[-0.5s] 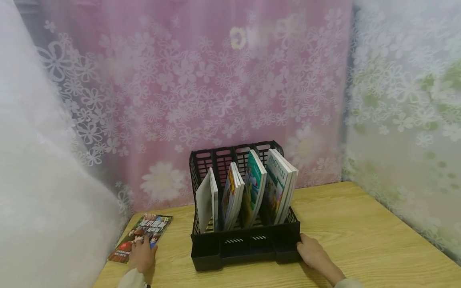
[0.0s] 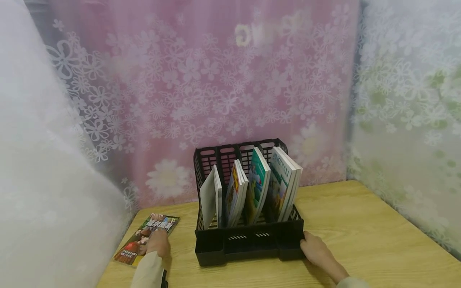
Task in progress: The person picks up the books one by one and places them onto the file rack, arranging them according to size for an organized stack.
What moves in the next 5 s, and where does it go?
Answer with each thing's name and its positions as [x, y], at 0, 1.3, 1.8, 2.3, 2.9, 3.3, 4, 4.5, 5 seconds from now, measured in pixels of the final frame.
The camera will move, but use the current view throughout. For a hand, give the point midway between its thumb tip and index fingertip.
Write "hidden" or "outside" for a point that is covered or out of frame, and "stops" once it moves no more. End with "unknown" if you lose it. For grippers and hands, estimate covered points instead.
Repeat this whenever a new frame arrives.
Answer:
colorful comic book with black back cover: [147, 238] [147, 244] [159, 201] [177, 179] [195, 171] [202, 166] [215, 180] [218, 189] [216, 186]
thin white book: [212, 198] [212, 198] [212, 198] [212, 198] [212, 198] [212, 198] [212, 198] [221, 192] [218, 188]
left hand: [167, 237] [168, 239] [162, 199] [180, 180] [199, 168] [210, 168] [222, 181] [227, 198] [222, 196]

